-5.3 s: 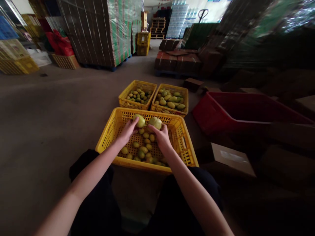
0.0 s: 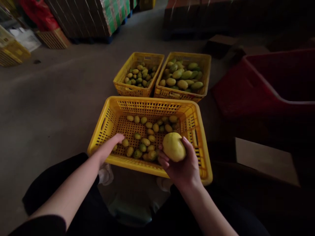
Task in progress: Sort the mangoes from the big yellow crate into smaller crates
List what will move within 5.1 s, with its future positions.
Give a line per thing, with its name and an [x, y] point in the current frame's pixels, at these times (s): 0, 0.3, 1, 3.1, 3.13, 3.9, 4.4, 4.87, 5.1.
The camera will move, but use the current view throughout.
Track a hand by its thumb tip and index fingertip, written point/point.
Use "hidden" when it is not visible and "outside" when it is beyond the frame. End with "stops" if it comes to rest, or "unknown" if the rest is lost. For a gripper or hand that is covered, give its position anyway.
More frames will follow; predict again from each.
large yellow mango: [174, 147] [189, 141] [149, 149] [131, 137] [131, 136] [120, 147] [130, 139] [128, 140] [130, 140]
yellow-green mango: [125, 142] [136, 138] hidden [38, 186] [36, 185] outside [4, 212] [16, 195] [3, 211]
right hand: [181, 135]/[168, 140] [198, 131]/[183, 135] [149, 145]/[146, 139] [131, 131]/[137, 127] [132, 130]/[137, 126] [111, 148]/[120, 137] [131, 130]/[130, 129] [128, 130]/[128, 130] [134, 128]/[129, 132]

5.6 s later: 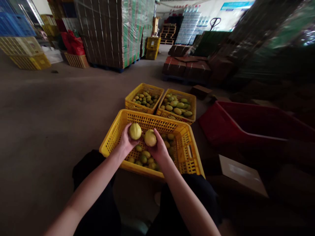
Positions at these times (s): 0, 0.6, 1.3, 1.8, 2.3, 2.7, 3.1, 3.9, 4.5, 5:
large yellow mango: [151, 138] [157, 145] [151, 139] [150, 141] [150, 140] [153, 140] [154, 140] [152, 138] [158, 134] [166, 131]
yellow-green mango: [135, 132] [135, 141] [134, 134] [132, 133] [130, 134] [131, 133] [132, 133] [134, 131] [133, 129] [146, 126]
left hand: [131, 124]/[135, 125] [135, 127]/[137, 132] [129, 127]/[132, 128] [130, 129]/[132, 126] [127, 129]/[132, 126] [127, 129]/[134, 126] [127, 125]/[134, 126] [129, 125]/[135, 127] [129, 122]/[134, 116] [141, 118]/[149, 114]
right hand: [153, 129]/[150, 131] [161, 131]/[154, 134] [157, 132]/[152, 132] [155, 135]/[153, 135] [154, 135]/[151, 135] [158, 135]/[152, 135] [158, 132]/[153, 132] [154, 129]/[152, 130] [164, 128]/[161, 124] [175, 123]/[173, 121]

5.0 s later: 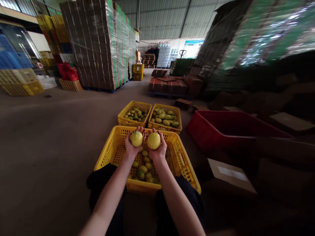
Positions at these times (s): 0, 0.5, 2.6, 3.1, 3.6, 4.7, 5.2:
large yellow mango: [154, 140] [148, 141] [156, 188] [164, 144] hidden hidden hidden
left hand: [132, 132]/[138, 127] [132, 132]/[136, 127] [123, 170]/[120, 176] [121, 168]/[121, 173] [120, 169]/[120, 173] [122, 173]/[120, 177] [146, 173]/[145, 166]
right hand: [160, 132]/[158, 131] [153, 134]/[152, 131] [154, 175]/[153, 181] [165, 136]/[164, 140] [159, 152]/[160, 153] [170, 194]/[162, 190] [191, 182]/[180, 175]

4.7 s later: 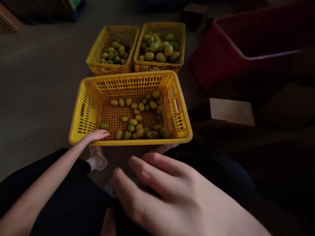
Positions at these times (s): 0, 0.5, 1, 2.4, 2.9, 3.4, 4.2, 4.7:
large pale green mango: [133, 123] [133, 122] hidden hidden [183, 91] [115, 113] [114, 99] [120, 99]
small yellow mango: [139, 127] [139, 127] [139, 127] hidden [120, 90] [101, 104] [89, 90] [78, 97]
left hand: [109, 134]/[109, 136] [138, 125]/[137, 119] unknown
right hand: [126, 210]/[111, 201] [182, 142]/[166, 135] [164, 133]/[159, 125] unknown

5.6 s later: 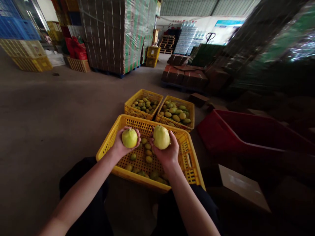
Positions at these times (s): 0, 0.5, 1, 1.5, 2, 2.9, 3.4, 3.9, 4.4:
large pale green mango: [161, 137] [156, 133] [155, 133] [157, 130] [157, 129] [159, 130] [161, 126] [157, 129] [159, 127]
small yellow mango: [129, 138] [132, 127] [135, 125] [142, 128] [142, 124] [144, 125] [145, 123] [141, 129] [143, 126]
left hand: [131, 129]/[136, 129] [128, 124]/[139, 123] [131, 118]/[135, 119] [144, 138]/[139, 121] [136, 123]/[136, 121] [143, 127]/[139, 123] [141, 123]/[140, 122] [148, 131]/[145, 127] [140, 126]/[141, 123]
right hand: [167, 131]/[162, 128] [162, 128]/[152, 129] [156, 131]/[155, 128] [149, 139]/[159, 123] [157, 139]/[161, 126] [161, 135]/[159, 129] [167, 132]/[166, 125] [162, 130]/[157, 128] [166, 130]/[162, 129]

